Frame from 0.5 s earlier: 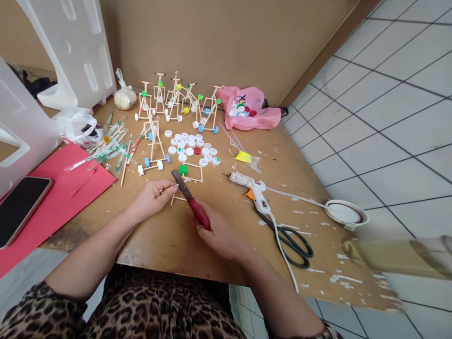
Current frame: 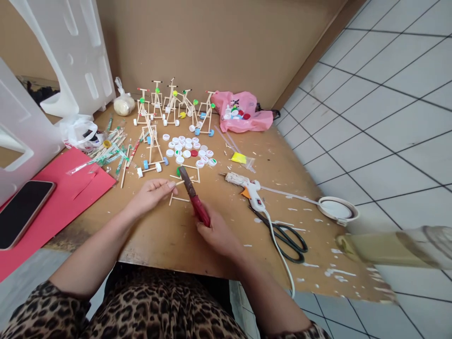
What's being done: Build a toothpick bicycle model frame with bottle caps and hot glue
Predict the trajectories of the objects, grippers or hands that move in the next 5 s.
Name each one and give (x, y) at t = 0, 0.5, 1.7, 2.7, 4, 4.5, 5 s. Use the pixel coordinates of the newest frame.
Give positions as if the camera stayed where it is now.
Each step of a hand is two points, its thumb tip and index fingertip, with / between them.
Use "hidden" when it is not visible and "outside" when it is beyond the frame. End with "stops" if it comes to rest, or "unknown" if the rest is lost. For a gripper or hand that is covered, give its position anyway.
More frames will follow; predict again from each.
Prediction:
left hand: (180, 183)/(177, 195) (173, 185)/(172, 195) (179, 182)/(177, 192) (175, 183)/(177, 184) (178, 184)/(179, 190) stops
right hand: (198, 225)/(186, 205) (198, 229)/(182, 204) (196, 227)/(184, 200) (196, 222)/(182, 195) (193, 228)/(180, 198) (194, 225)/(179, 194) (193, 225)/(179, 194)

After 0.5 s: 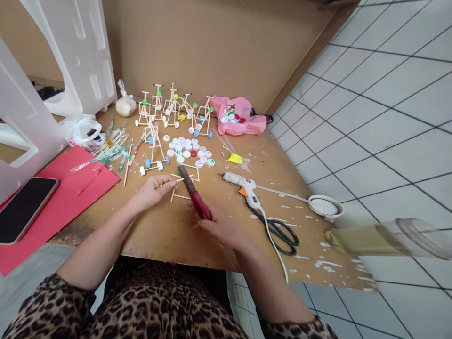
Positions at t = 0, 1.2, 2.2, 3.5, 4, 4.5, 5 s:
left hand: (177, 183)/(175, 191) (184, 179)/(180, 190) (178, 181)/(179, 182) (181, 181)/(182, 188) stops
right hand: (199, 224)/(184, 200) (198, 222)/(185, 197) (198, 218)/(184, 193) (195, 223)/(182, 195) (196, 220)/(181, 192) stops

